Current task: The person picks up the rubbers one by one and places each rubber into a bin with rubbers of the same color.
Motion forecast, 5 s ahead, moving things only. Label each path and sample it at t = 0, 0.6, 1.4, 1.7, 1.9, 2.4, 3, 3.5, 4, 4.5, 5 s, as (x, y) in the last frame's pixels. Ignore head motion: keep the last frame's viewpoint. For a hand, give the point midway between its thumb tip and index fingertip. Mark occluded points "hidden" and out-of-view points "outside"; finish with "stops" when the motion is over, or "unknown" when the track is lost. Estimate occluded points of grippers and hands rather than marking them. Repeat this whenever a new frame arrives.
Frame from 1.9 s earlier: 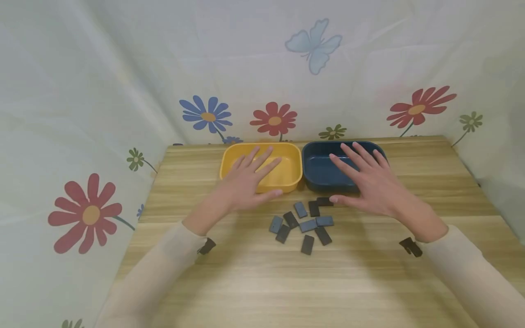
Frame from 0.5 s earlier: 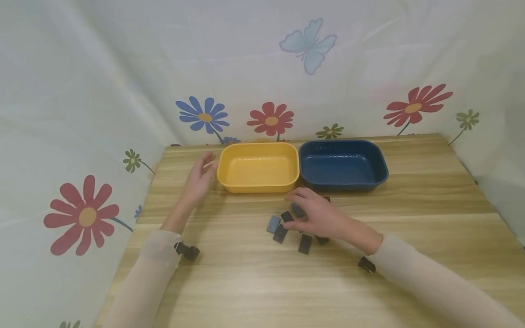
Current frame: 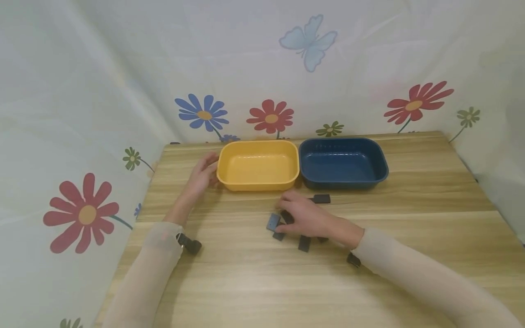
blue-grey rectangular rubber: (273, 222) (273, 221) (271, 223) (270, 223) (270, 222) (270, 221) (260, 192) (245, 163) (236, 158) (239, 162) (241, 163)
right hand: (270, 218) (268, 220) (263, 222) (263, 222) (263, 222) (261, 221) (253, 193) (239, 165) (231, 159) (233, 163) (235, 164)

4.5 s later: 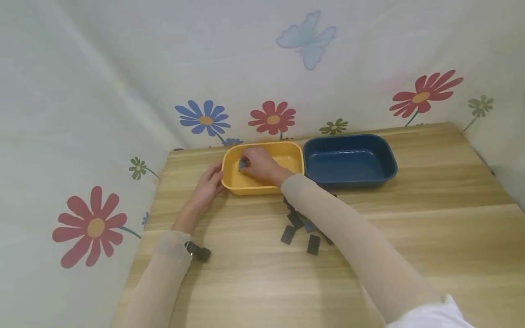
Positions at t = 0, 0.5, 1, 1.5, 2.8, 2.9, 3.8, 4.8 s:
right hand: (237, 166) (239, 167) (239, 167) (235, 163) (299, 205) stops

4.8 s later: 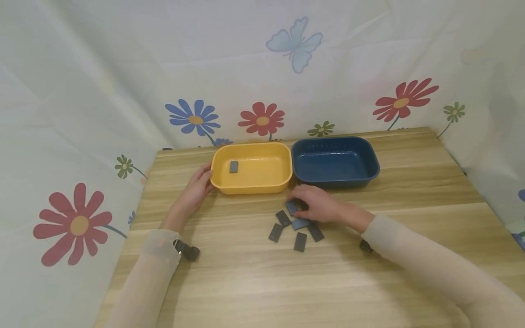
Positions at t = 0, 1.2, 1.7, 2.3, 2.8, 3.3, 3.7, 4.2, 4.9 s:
blue-grey rectangular rubber: (293, 208) (267, 177) (253, 163) (243, 155) (243, 156) (246, 161) (247, 164) stops
right hand: (285, 207) (262, 178) (247, 163) (238, 155) (238, 158) (241, 161) (242, 164) stops

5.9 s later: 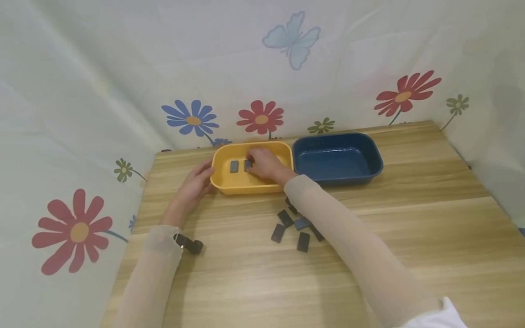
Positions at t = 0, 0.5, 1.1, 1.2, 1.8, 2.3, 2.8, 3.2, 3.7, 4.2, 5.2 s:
right hand: (243, 164) (242, 165) (241, 164) (241, 162) (270, 175) (299, 202) (311, 212) (314, 215) (316, 213) stops

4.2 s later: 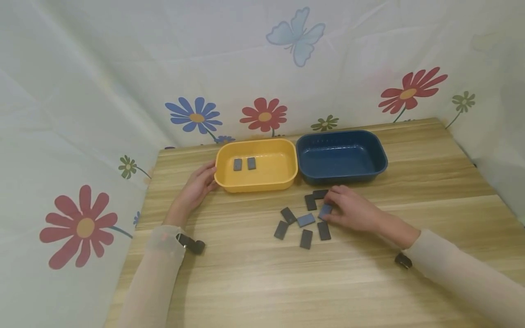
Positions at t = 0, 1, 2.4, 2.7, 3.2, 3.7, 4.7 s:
blue-grey rectangular rubber: (326, 211) (327, 209) (286, 180) (280, 176) (248, 167) (235, 164) (235, 174)
right hand: (317, 210) (320, 209) (280, 182) (274, 178) (244, 169) (230, 164) (231, 175)

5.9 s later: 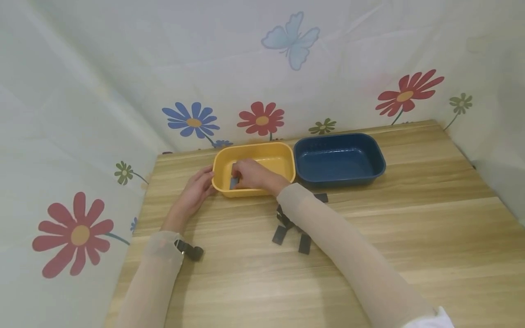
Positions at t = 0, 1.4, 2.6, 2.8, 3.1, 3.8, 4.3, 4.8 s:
right hand: (229, 183) (228, 183) (232, 153) (241, 150) (265, 161) (299, 215) (302, 223) (297, 219)

